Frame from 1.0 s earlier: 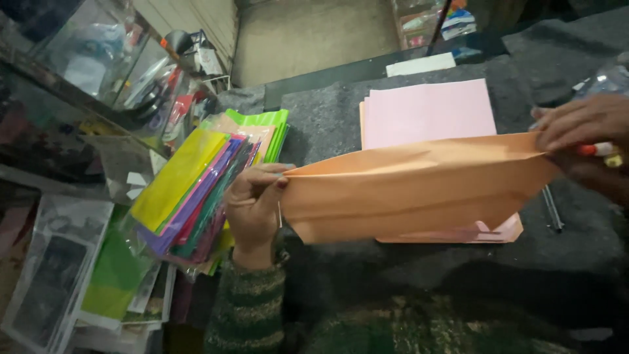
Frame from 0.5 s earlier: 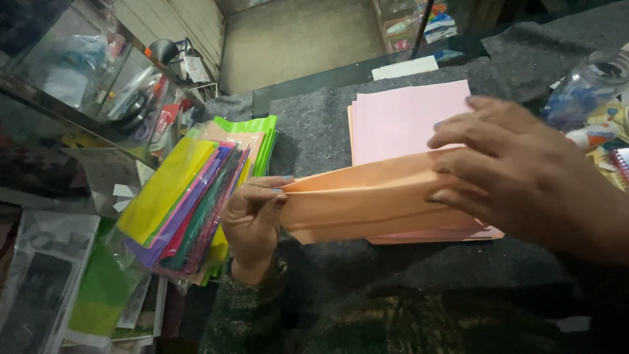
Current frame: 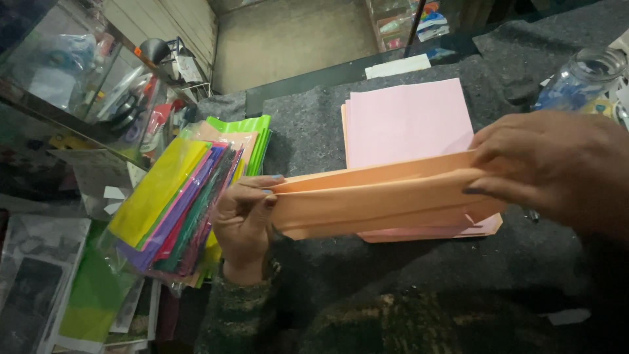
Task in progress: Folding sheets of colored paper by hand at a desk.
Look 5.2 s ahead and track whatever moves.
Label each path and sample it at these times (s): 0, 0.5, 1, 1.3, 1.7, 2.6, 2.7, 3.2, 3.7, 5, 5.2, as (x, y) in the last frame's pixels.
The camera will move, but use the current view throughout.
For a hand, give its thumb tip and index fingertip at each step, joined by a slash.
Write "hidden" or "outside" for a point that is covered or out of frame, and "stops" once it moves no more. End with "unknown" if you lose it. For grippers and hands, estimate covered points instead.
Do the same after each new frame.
peach folded paper bag: (385, 197) (394, 196) (386, 194) (383, 194) (389, 189) (388, 159) (386, 155) (383, 144) (371, 151) (411, 150) (409, 150)
left hand: (275, 196)/(264, 195) (267, 195)/(257, 196) (273, 199)/(262, 197) (270, 199)/(260, 198) (266, 199)/(255, 197) (274, 191)/(261, 177) (277, 186)/(270, 177) (292, 179)/(288, 166) (342, 197)/(348, 173) (314, 190)/(319, 178) (300, 189)/(305, 185)
right hand: (474, 186)/(484, 162) (520, 176)/(527, 169) (458, 195)/(454, 177) (461, 188)/(465, 173) (504, 172)/(510, 160) (509, 166)/(506, 150) (506, 168)/(501, 150) (464, 198)/(467, 187) (447, 196)/(441, 186) (494, 175)/(483, 164) (496, 172)/(488, 160)

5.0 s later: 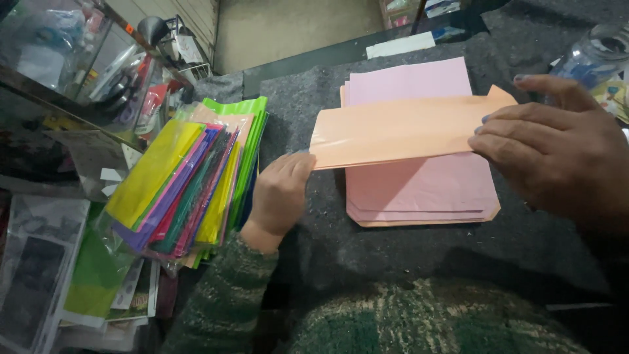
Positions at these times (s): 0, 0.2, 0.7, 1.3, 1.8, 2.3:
peach folded paper bag: (405, 130) (403, 130) (385, 134) (388, 126) (382, 129) (389, 124)
left hand: (306, 171)/(312, 159) (293, 170)/(298, 166) (336, 167)/(344, 158) (403, 157)/(408, 139) (426, 165)/(435, 142) (419, 161)/(425, 146)
right hand: (489, 156)/(478, 145) (491, 152)/(483, 140) (468, 148)/(461, 139) (444, 156)/(466, 94) (435, 155)/(456, 107) (429, 179)/(430, 155)

